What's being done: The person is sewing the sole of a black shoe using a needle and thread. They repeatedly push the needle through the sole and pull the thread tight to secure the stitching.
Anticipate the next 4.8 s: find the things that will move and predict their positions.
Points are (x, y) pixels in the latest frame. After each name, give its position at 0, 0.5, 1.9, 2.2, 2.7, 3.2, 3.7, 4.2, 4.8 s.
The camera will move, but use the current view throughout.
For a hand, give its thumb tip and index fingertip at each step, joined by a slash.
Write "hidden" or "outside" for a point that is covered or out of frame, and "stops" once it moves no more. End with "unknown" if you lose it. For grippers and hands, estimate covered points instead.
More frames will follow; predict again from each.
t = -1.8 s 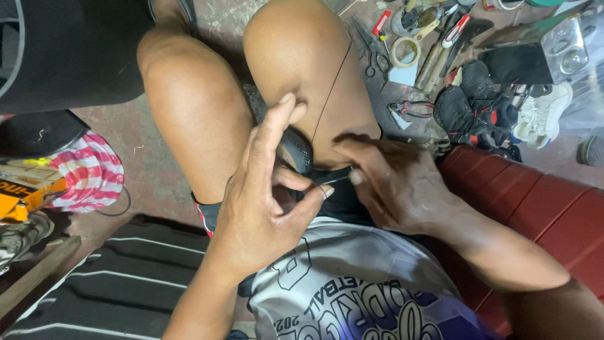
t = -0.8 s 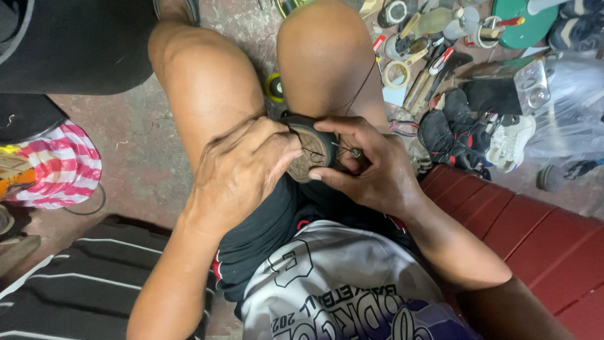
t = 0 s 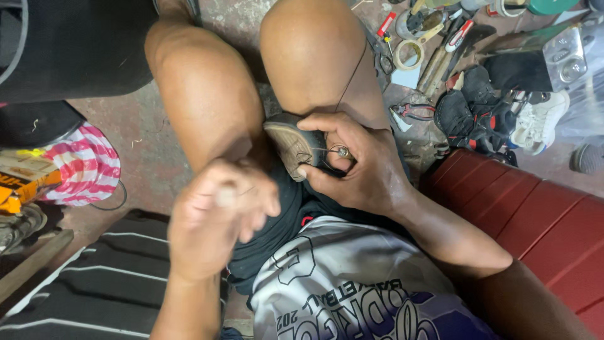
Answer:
black shoe with brown sole: (295, 146) (297, 143) (310, 141) (310, 141) (310, 141) (310, 141) (311, 132) (311, 133) (299, 144)
yellow-handled stitching awl: (341, 152) (341, 152) (383, 147) (402, 120) (379, 114) (349, 138) (324, 157) (326, 156) (330, 150)
black thread: (347, 87) (240, 145) (335, 160) (345, 152) (375, 87) (348, 106) stops
left hand: (269, 179)/(267, 171) (209, 171)/(195, 197) (282, 179)/(275, 160) (309, 170)/(281, 159) (308, 173)/(262, 177) (106, 144)/(105, 149) (315, 172)/(288, 151) (312, 172)/(292, 150) (310, 169)/(281, 153)
right hand: (305, 170)/(307, 122) (303, 170)/(309, 121) (354, 160)/(365, 157) (393, 125)/(382, 144) (356, 132)/(369, 157) (428, 113)/(409, 119) (356, 168)/(334, 151) (366, 167)/(335, 145) (355, 151)/(335, 143)

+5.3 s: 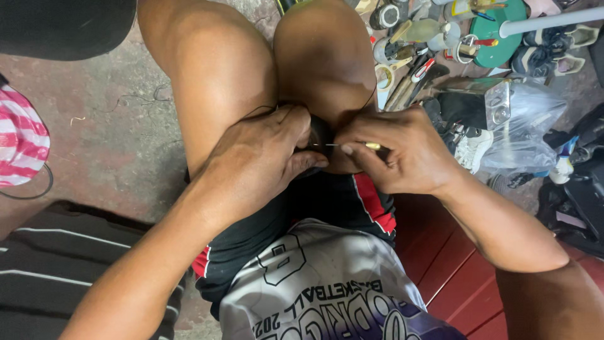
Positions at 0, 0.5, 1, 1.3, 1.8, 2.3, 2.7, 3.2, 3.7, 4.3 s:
black shoe with brown sole: (317, 137) (309, 141) (325, 136) (333, 131) (323, 132) (323, 132) (323, 132) (323, 132) (323, 132) (323, 143)
yellow-handled stitching awl: (363, 145) (392, 140) (398, 141) (395, 146) (390, 142) (360, 142) (355, 145) (349, 149) (356, 150) (400, 121)
black thread: (363, 106) (363, 106) (363, 106) (390, 102) (382, 98) (389, 94) (382, 99) (364, 105) (375, 107) (360, 116)
left hand: (322, 160)/(296, 140) (293, 178)/(277, 151) (318, 160)/(309, 150) (326, 154)/(321, 144) (313, 162)/(305, 146) (274, 142)/(286, 140) (322, 144)/(327, 136) (320, 155)/(315, 153) (323, 157)/(313, 154) (347, 156)/(323, 115)
right hand: (353, 146)/(345, 142) (375, 140)/(372, 139) (378, 140)/(375, 141) (377, 146)/(371, 142) (372, 146)/(361, 137) (379, 146)/(364, 136) (374, 152)/(365, 143) (373, 150)/(364, 142) (356, 157)/(375, 154) (391, 133)/(416, 131)

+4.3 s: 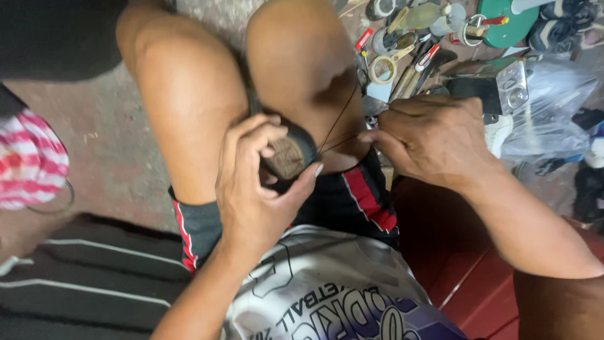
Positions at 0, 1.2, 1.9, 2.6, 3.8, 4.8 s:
black shoe with brown sole: (288, 153) (285, 123) (285, 123) (285, 123) (290, 145) (286, 144)
yellow-handled stitching awl: (371, 125) (393, 162) hidden hidden (335, 161) (322, 162)
black thread: (338, 121) (365, 106) (348, 139) (329, 140) (358, 123) (227, 174)
left hand: (316, 164)/(281, 127) (329, 191)/(327, 115) (332, 188)/(299, 108) (331, 198)/(313, 118) (287, 169)/(279, 155) (175, 171)/(155, 206)
right hand: (362, 137)/(388, 134) (353, 176)/(357, 175) (429, 107)/(439, 66) (365, 132)/(361, 127) (301, 184)/(309, 136) (294, 176)/(294, 140)

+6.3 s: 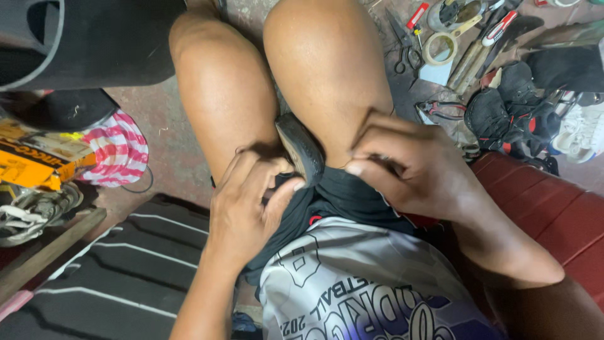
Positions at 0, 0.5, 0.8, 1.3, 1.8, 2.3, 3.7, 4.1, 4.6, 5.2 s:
yellow-handled stitching awl: (379, 158) (346, 171) (338, 172) (327, 174) (324, 170) (329, 163) (370, 150) (362, 155) (328, 165) (337, 161)
black thread: (335, 168) (372, 115) (368, 117) (360, 120) (360, 120) (360, 120) (360, 120) (231, 152) (235, 157) (235, 159)
left hand: (297, 181)/(281, 170) (309, 174)/(271, 182) (266, 183)/(245, 185) (321, 186)/(287, 169) (321, 183)/(289, 163) (314, 179)/(291, 156) (301, 186)/(275, 158) (238, 174)/(249, 179) (297, 169)/(295, 159) (303, 170)/(295, 160)
right hand: (344, 165)/(357, 163) (310, 167)/(326, 175) (360, 148)/(348, 159) (354, 183)/(336, 167) (358, 181)/(330, 163) (366, 185)/(338, 157) (349, 154)/(352, 152) (341, 160)/(344, 156) (336, 166)/(338, 161) (334, 173)/(363, 162)

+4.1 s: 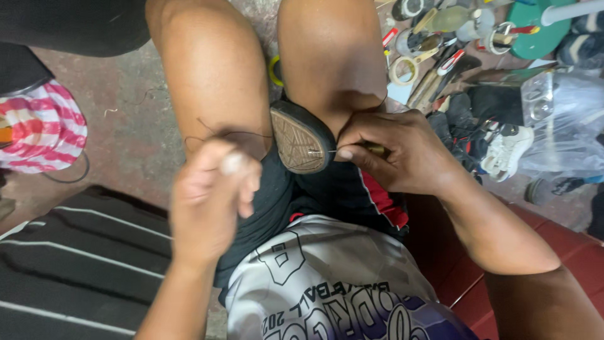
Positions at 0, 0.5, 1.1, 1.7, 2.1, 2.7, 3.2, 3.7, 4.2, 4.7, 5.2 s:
black shoe with brown sole: (302, 138) (302, 138) (302, 138) (311, 140) (319, 121) (319, 121) (319, 121) (319, 121) (319, 121) (319, 121) (304, 138)
yellow-handled stitching awl: (364, 149) (331, 156) (338, 154) (367, 151) (386, 148) (396, 158) (413, 165) (373, 164) (352, 173) (333, 181) (345, 161)
black thread: (231, 133) (233, 140) (229, 143) (353, 127) (363, 121) (236, 97) (240, 99) (243, 103) (380, 108) (242, 100) (244, 103)
left hand: (238, 157)/(250, 163) (301, 158)/(301, 147) (303, 161)/(296, 149) (330, 163)/(302, 126) (348, 163)/(341, 152) (302, 171)/(304, 131) (320, 168)/(294, 114) (340, 191)/(327, 126) (345, 202)/(309, 111) (322, 181)/(312, 118) (294, 167)/(284, 153)
right hand: (342, 153)/(346, 149) (339, 158)/(342, 153) (334, 166)/(364, 157) (374, 137)/(427, 140) (358, 161)/(400, 151) (364, 183)/(370, 175) (363, 173)/(372, 171) (348, 181)/(358, 175) unknown

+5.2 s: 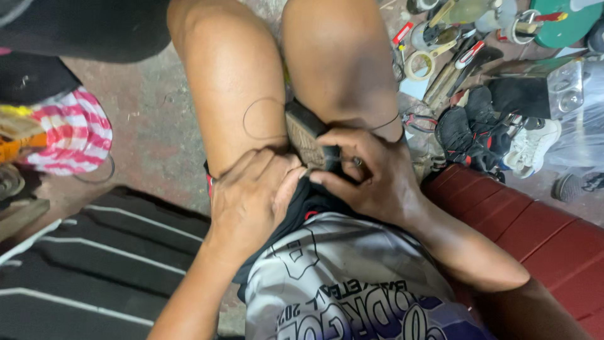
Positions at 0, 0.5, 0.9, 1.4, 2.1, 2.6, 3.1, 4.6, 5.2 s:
black shoe with brown sole: (311, 140) (308, 139) (311, 140) (312, 133) (312, 132) (319, 133) (319, 133) (322, 113) (326, 108)
yellow-handled stitching awl: (354, 161) (352, 157) (350, 160) (351, 157) (303, 155) (350, 157) (367, 122) (343, 148) (346, 141)
black thread: (253, 106) (252, 108) (287, 166) (248, 161) (228, 148) (229, 143) (390, 105) (232, 116) (232, 116)
left hand: (303, 169)/(292, 155) (298, 168)/(290, 161) (272, 182)/(276, 176) (185, 165)/(174, 164) (301, 158)/(281, 181) (301, 174)/(289, 162) (324, 177)/(293, 178) (341, 158)/(308, 126) (338, 159)/(306, 123)
right hand: (317, 176)/(329, 137) (318, 177)/(324, 138) (317, 174)/(322, 140) (314, 170)/(318, 139) (315, 193)/(312, 135) (343, 166)/(352, 163) (343, 143)/(353, 161) (371, 160)/(354, 139) (382, 158)/(360, 132)

